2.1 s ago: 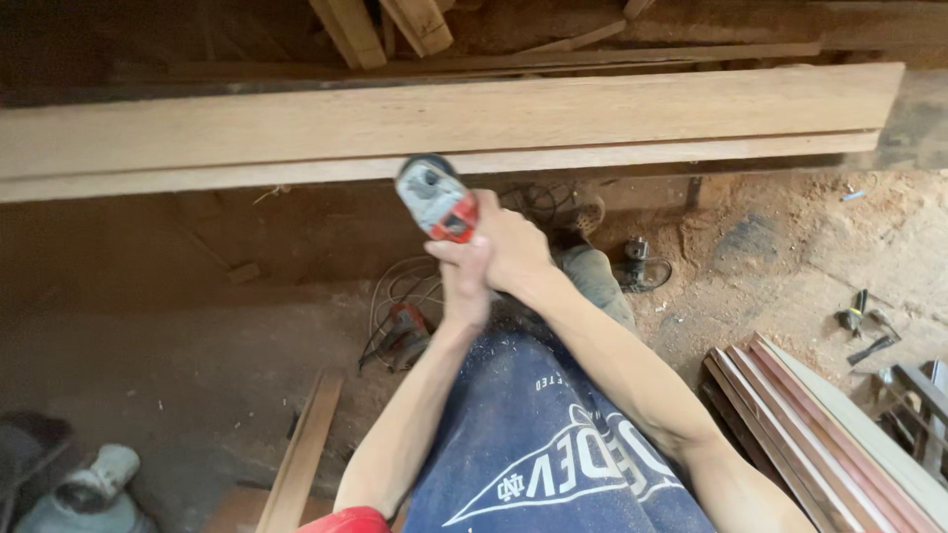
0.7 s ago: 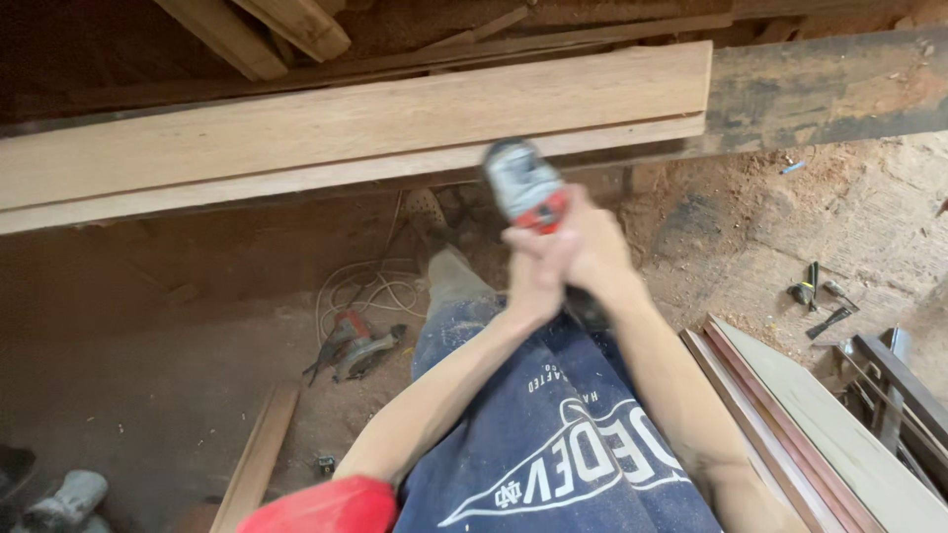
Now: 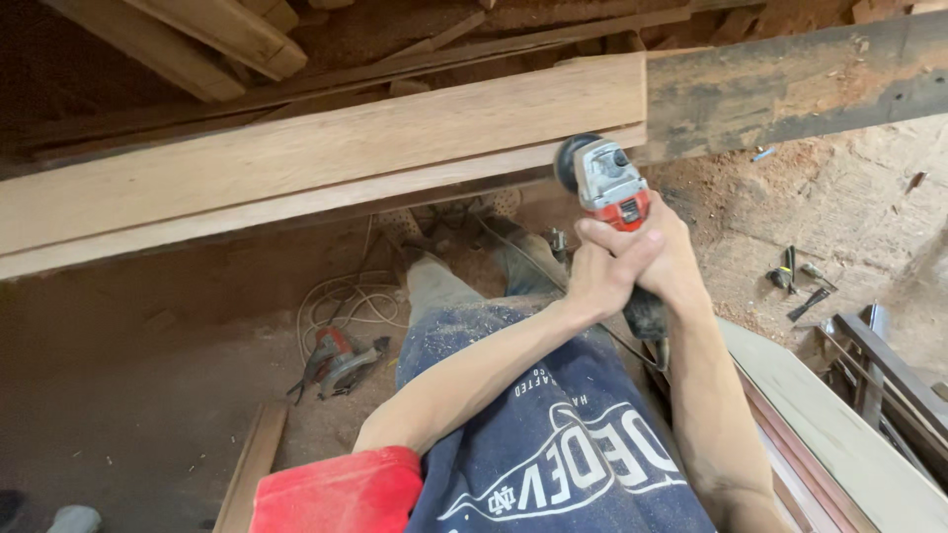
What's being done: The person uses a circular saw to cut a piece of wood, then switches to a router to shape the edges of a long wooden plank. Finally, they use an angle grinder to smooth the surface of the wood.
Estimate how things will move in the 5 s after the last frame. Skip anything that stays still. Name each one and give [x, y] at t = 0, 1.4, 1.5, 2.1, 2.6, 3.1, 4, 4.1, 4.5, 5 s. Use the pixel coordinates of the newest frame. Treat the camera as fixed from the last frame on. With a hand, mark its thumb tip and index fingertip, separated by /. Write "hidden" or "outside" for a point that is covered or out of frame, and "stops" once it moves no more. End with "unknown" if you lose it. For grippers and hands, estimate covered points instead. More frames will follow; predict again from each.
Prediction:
red and grey angle grinder: [622, 218] [626, 234] [659, 228] [620, 219] [354, 262] [280, 246] [446, 156] [410, 149] [491, 131] [591, 123]
left hand: [654, 237]/[642, 217] [651, 260]/[639, 231] [686, 254]/[673, 225] [648, 241]/[634, 209] [368, 281]/[367, 239] [293, 265]/[297, 225] [328, 180]/[314, 79] [337, 146]/[286, 58] [288, 85]/[268, 59] [288, 76]/[270, 56]
right hand: [586, 228]/[627, 209] [587, 244]/[632, 220] [619, 235]/[657, 213] [584, 232]/[626, 206] [331, 293]/[378, 236] [251, 277]/[309, 218] [413, 178]/[463, 138] [381, 173]/[437, 127] [457, 147]/[508, 112] [554, 129]/[587, 101]

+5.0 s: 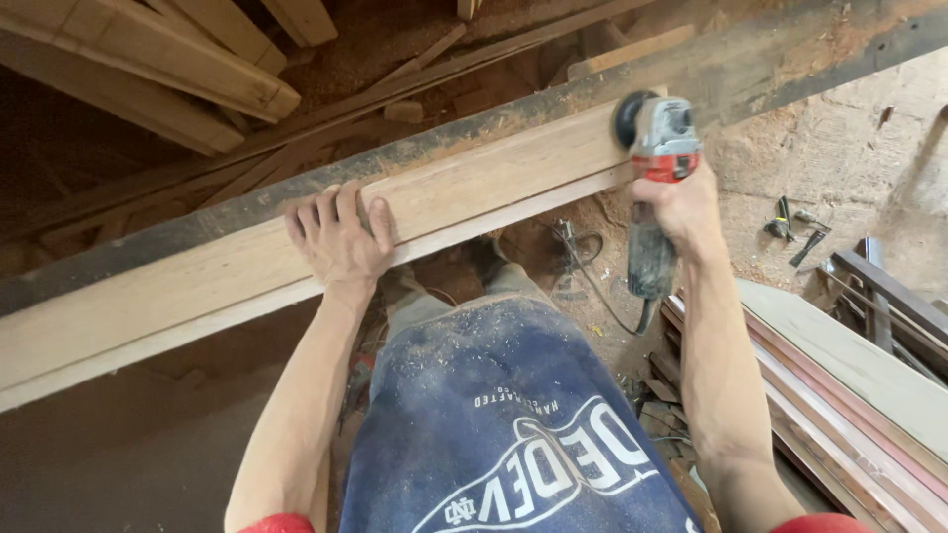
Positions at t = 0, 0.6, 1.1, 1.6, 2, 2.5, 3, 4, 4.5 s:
red and grey angle grinder: [662, 175] [600, 172] [685, 148] [509, 240] [634, 171] [502, 238] [435, 233] [506, 259] [570, 254]
left hand: [379, 198]/[357, 184] [371, 204]/[344, 190] [366, 209]/[341, 197] [357, 212]/[333, 201] [345, 226]/[322, 213] [376, 205]/[362, 183] [316, 233]/[290, 208] [301, 242]/[282, 220] [299, 240]/[282, 216]
right hand: [630, 187]/[650, 156] [575, 196]/[602, 155] [653, 164]/[676, 130] [497, 267]/[521, 209] [608, 191]/[624, 157] [484, 265]/[521, 207] [423, 267]/[451, 201] [487, 287]/[513, 236] [542, 269]/[570, 234]

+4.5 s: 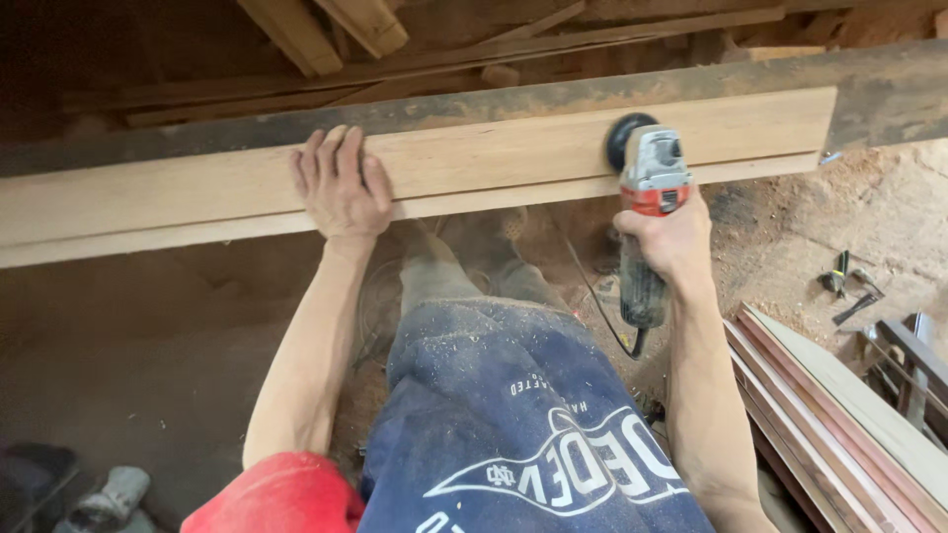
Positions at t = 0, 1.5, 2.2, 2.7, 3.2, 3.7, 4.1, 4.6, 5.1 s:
red and grey angle grinder: [652, 204] [680, 141] [279, 228] [458, 191] [295, 254] [396, 239] [518, 220] [224, 256] [66, 249]
left hand: [371, 159]/[357, 131] [356, 170]/[335, 145] [193, 220]/[162, 194] [196, 213]/[165, 187] [146, 216]/[125, 185] [169, 212]/[143, 189] [170, 210]/[148, 187] [84, 227]/[56, 201] outside
right hand: [620, 217]/[652, 183] [647, 159]/[673, 131] [265, 266]/[303, 200] [431, 219]/[457, 180] [277, 284]/[318, 218] [371, 265]/[409, 213] [484, 234]/[518, 195] [200, 291]/[242, 226] [47, 292]/[95, 219]

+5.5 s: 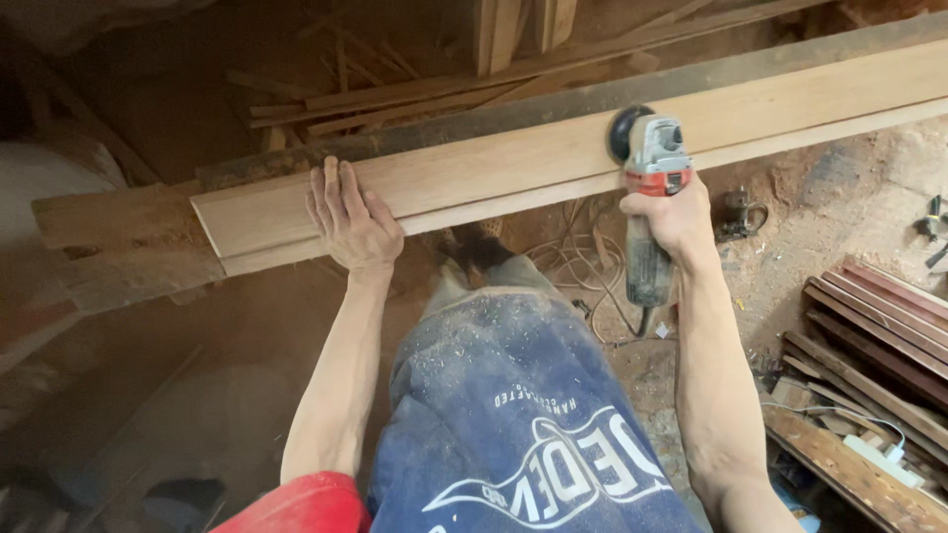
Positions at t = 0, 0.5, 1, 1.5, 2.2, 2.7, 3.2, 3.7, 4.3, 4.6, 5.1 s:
red and grey angle grinder: [655, 190] [508, 238] [673, 226] [476, 237] [368, 216] [579, 197] [391, 181] [371, 211] [468, 202] [373, 201] [605, 189]
left hand: [368, 191]/[343, 164] [365, 186]/[347, 160] [362, 187]/[346, 159] [343, 216]/[314, 195] [331, 236]/[303, 226] [321, 232]/[290, 224] [320, 222]/[293, 185] [309, 215]/[281, 178] [319, 224]/[284, 176] [321, 224]/[282, 187] [472, 155]/[445, 119]
right hand: [623, 207]/[637, 172] [497, 267]/[520, 206] [642, 238]/[667, 208] [446, 259]/[477, 207] [353, 247]/[383, 196] [543, 215]/[556, 179] [364, 205]/[388, 156] [343, 238]/[368, 183] [438, 219]/[462, 183] [358, 235]/[392, 179] [586, 215]/[614, 170]

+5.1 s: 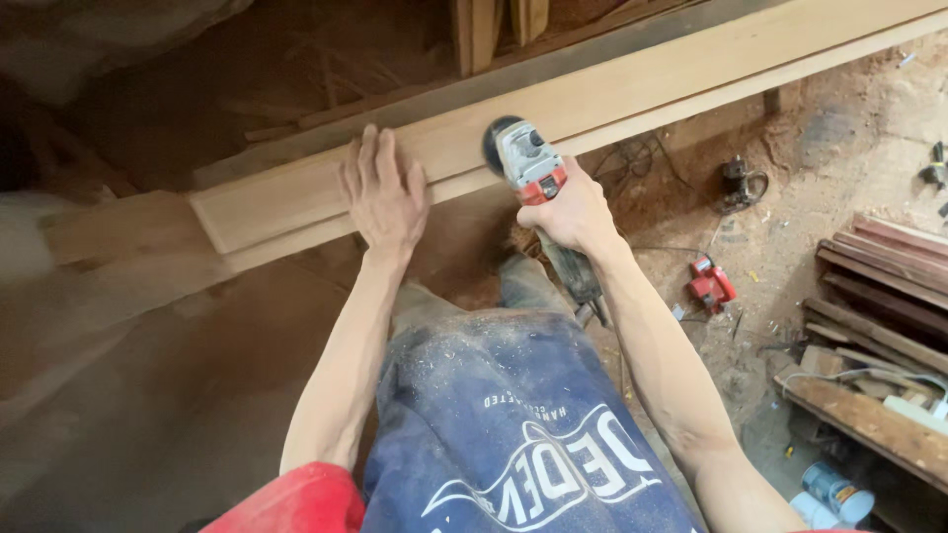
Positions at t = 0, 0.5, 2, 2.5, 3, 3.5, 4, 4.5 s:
red and grey angle grinder: [544, 190] [719, 155] outside [888, 165] [813, 242] [842, 254] [850, 250] [813, 285]
long pale wooden plank with a stepped edge: [600, 108] [600, 108] [600, 108] [600, 108] [541, 210] [595, 265] [609, 289] [660, 336]
left hand: [415, 166]/[385, 133] [460, 152]/[439, 125] [723, 126]/[697, 91] [716, 161]/[683, 129] [725, 245]/[696, 255] [770, 307]/[761, 310] [780, 330]/[780, 335] [726, 329]/[686, 320]
right hand: [527, 215]/[551, 172] [692, 170]/[706, 140] outside/[935, 130] [914, 146]/[858, 139] [821, 240]/[787, 236] [839, 251]/[820, 252] [846, 254]/[826, 249] [804, 288]/[784, 283]

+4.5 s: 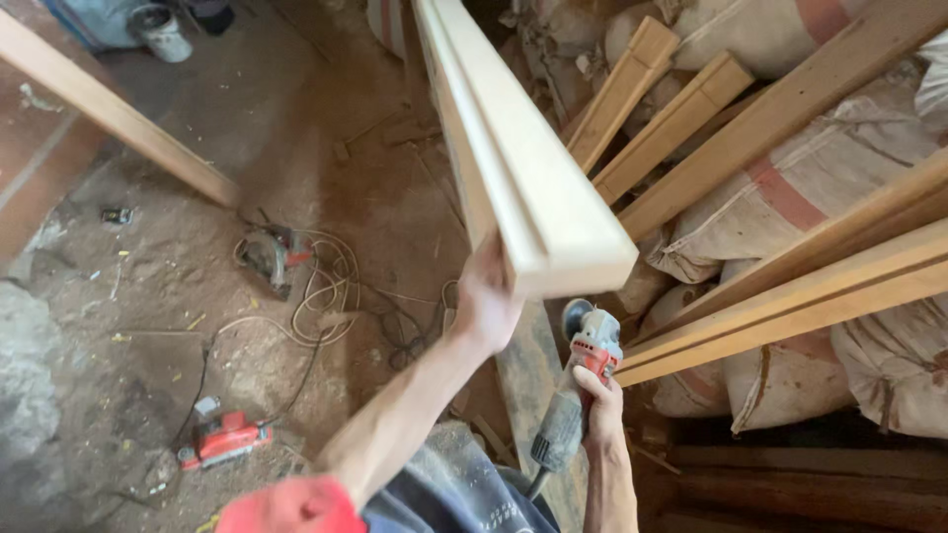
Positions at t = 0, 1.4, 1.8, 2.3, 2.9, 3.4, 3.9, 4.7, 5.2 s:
red and grey angle grinder: [584, 379] [644, 358] [589, 250] [583, 23] outside outside outside [557, 98] [607, 258]
long pale wooden plank with a stepped edge: [496, 118] [449, 24] [682, 66] stops
left hand: [519, 256]/[515, 213] [522, 274]/[510, 283] [538, 296]/[546, 260] [537, 173]/[524, 101] [543, 17]/outside outside outside [525, 118]/[567, 127] [593, 295]/[616, 280]
right hand: [579, 368]/[576, 353] [641, 349]/[639, 334] [632, 237]/[601, 212] [627, 19]/[584, 27] outside outside outside [531, 54]/[575, 112] [607, 217]/[633, 239]

